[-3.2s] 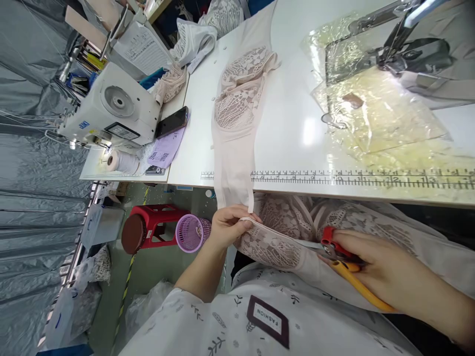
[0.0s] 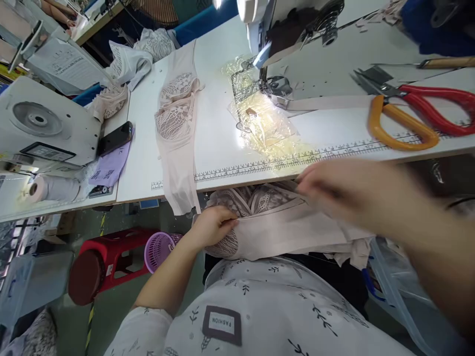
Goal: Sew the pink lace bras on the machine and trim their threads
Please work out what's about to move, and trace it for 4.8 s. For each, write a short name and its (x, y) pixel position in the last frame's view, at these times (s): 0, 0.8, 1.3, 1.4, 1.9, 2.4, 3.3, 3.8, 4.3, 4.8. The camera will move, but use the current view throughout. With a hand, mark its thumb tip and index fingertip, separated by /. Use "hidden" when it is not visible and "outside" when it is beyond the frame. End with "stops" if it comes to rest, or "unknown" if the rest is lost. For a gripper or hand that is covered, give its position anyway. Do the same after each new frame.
pink lace bra: (256, 235) (253, 234) (255, 233) (259, 235) (257, 247) (214, 142) (209, 149) (207, 152) (207, 151) (211, 149)
left hand: (236, 221)/(238, 224) (233, 221)/(235, 225) (231, 222)/(233, 226) (231, 223)/(232, 228) (216, 238)/(220, 243) (195, 161)/(200, 161) (212, 181)/(214, 169) (215, 186)/(217, 170) (215, 187)/(216, 170) (212, 183)/(215, 168)

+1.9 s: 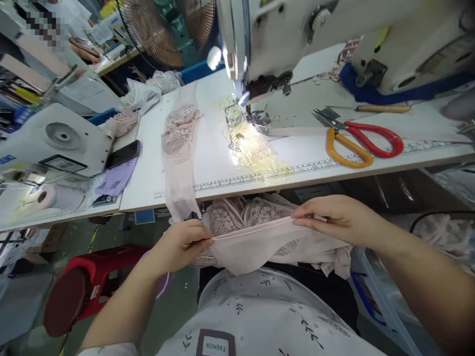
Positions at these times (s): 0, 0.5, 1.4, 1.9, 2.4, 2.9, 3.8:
pink lace bra: (245, 245) (211, 158) (207, 164) (206, 167) (205, 166) (208, 165) (208, 162)
left hand: (211, 238)/(214, 244) (195, 173)/(199, 173) (209, 191)/(211, 181) (211, 196)/(213, 182) (211, 197)/(213, 182) (209, 193)/(212, 180) (208, 191)/(211, 177)
right hand: (294, 217)/(288, 220) (278, 148)/(268, 152) (249, 171)/(245, 172) (219, 183)/(218, 174) (213, 198)/(212, 178) (288, 161)/(280, 161) (285, 169)/(279, 175)

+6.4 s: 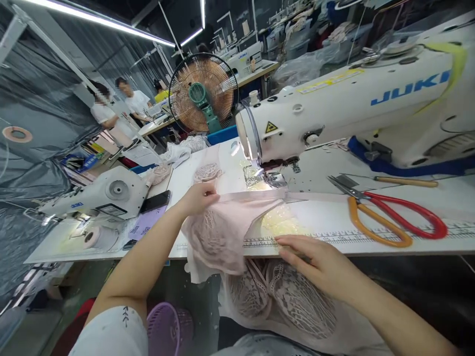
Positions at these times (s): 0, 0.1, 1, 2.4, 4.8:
pink lace bra: (221, 229) (228, 245) (262, 276) (303, 281) (286, 256)
left hand: (219, 198)/(213, 203) (215, 209)/(208, 216) (238, 202)/(238, 198) (230, 200)/(227, 205) (272, 258)/(274, 240)
right hand: (280, 248)/(272, 243) (259, 257)/(249, 243) (272, 271)/(270, 247) (329, 263)/(345, 279) unknown

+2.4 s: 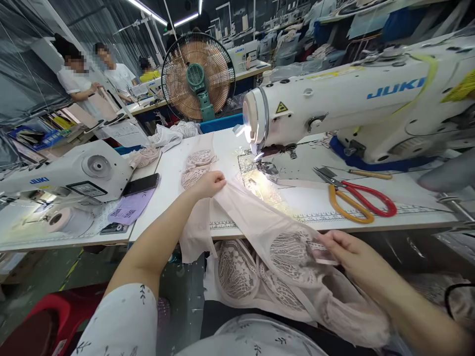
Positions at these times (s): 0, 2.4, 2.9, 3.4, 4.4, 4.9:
pink lace bra: (293, 252) (276, 233) (278, 245) (264, 241) (257, 235) (258, 234)
small gray blade: (327, 172) hidden (265, 203) (266, 211) (225, 189) (229, 188)
left hand: (227, 183)/(223, 187) (263, 236)/(266, 220) (278, 250)/(272, 225) (226, 210)/(226, 198) (231, 212)/(227, 198) (231, 211)/(227, 197)

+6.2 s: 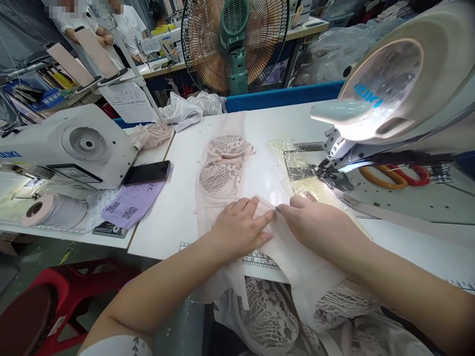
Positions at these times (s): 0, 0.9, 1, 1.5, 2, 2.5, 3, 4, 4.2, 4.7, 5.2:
pink lace bra: (327, 289) (330, 292) (330, 292) (332, 293) (335, 295) (343, 306) (336, 303) (345, 300) (347, 301) (344, 303) (360, 307)
small gray blade: (278, 209) (281, 212) (286, 214) (289, 213) (347, 235) (332, 234) (294, 218) (350, 247) (355, 248) (322, 236) (387, 261)
left hand: (272, 235)/(271, 212) (274, 239)/(278, 217) (274, 238)/(278, 216) (274, 238)/(278, 216) (268, 235)/(274, 215) (327, 284)/(307, 232) (322, 287)/(307, 242) (322, 284)/(314, 240) (322, 281)/(316, 242) (333, 298)/(332, 251) (349, 300)/(332, 256)
right hand: (297, 216)/(290, 221) (300, 218)/(295, 225) (309, 222)/(301, 229) (305, 221)/(300, 224) (353, 239)/(377, 263) (343, 239)/(353, 255) (311, 232)/(305, 233) (381, 268)/(381, 280) (368, 257)/(362, 263) (340, 251)/(336, 254) (402, 268)/(419, 292)

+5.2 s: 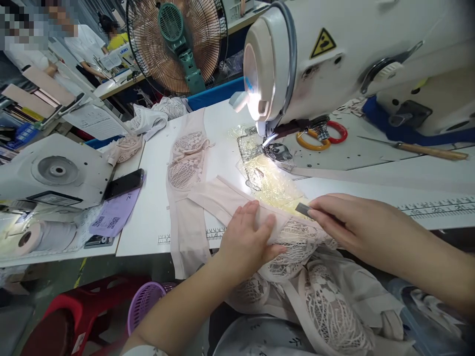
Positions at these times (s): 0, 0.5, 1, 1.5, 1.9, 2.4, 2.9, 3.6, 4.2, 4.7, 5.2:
pink lace bra: (291, 249) (296, 249) (292, 253) (292, 249) (292, 249) (292, 247) (294, 245) (296, 244) (293, 244) (286, 250) (280, 251)
small gray blade: (303, 210) (302, 213) (274, 207) (273, 206) (280, 210) (282, 211) (296, 213) (304, 215) (353, 213) (337, 220) (289, 218)
left hand: (284, 247)/(272, 217) (302, 262)/(288, 231) (301, 257)/(287, 226) (295, 254)/(280, 219) (296, 253)/(279, 219) (295, 254)/(280, 219) (298, 254)/(279, 218) (295, 253)/(285, 217) (273, 233)/(277, 212) (302, 245)/(295, 222) (306, 266)/(303, 234)
right hand: (310, 212)/(323, 226) (308, 215)/(323, 228) (283, 211)/(281, 213) (281, 211)/(281, 213) (298, 217)/(295, 224) (298, 216)/(293, 222) (314, 222)/(305, 225) (320, 222)/(316, 228) (366, 218)/(367, 231) (350, 223)/(340, 228) (304, 228)/(295, 227)

